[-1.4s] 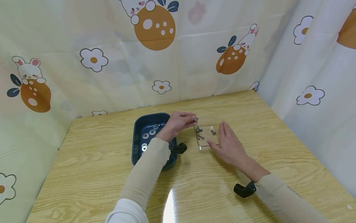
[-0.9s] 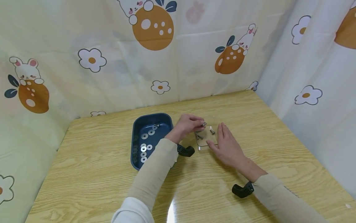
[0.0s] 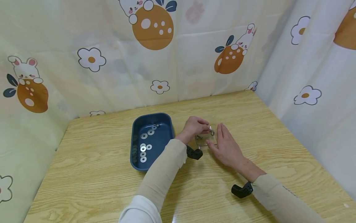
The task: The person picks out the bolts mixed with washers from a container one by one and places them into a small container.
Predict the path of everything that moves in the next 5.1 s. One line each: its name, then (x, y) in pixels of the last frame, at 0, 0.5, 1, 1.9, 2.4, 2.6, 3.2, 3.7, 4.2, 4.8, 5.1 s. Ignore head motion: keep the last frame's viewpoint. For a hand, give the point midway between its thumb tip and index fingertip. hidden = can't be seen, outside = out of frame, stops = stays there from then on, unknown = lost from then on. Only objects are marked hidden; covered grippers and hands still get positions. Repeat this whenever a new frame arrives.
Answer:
silver metal bolt: (211, 129) (214, 141) stops
silver metal bolt: (156, 125) (156, 125) (156, 125) (156, 125) (156, 125) (156, 125) (156, 125) (158, 124) (161, 123) (166, 124) (167, 126)
left hand: (214, 124) (212, 122) (203, 116) (178, 112) (165, 114) (162, 116) (159, 121) (161, 122) (164, 122) (170, 122) (173, 123)

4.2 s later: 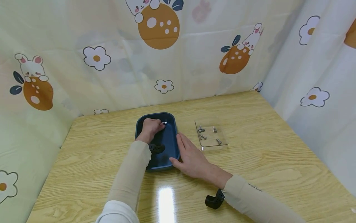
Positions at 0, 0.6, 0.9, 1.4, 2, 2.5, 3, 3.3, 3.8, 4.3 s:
silver metal bolt: (165, 123) (170, 124) (171, 125) (172, 127) (172, 123) (176, 117) (182, 117) (187, 117) (195, 120) (207, 124)
left hand: (168, 121) (174, 122) (177, 123) (178, 124) (178, 120) (182, 116) (188, 114) (192, 115) (200, 117) (213, 120)

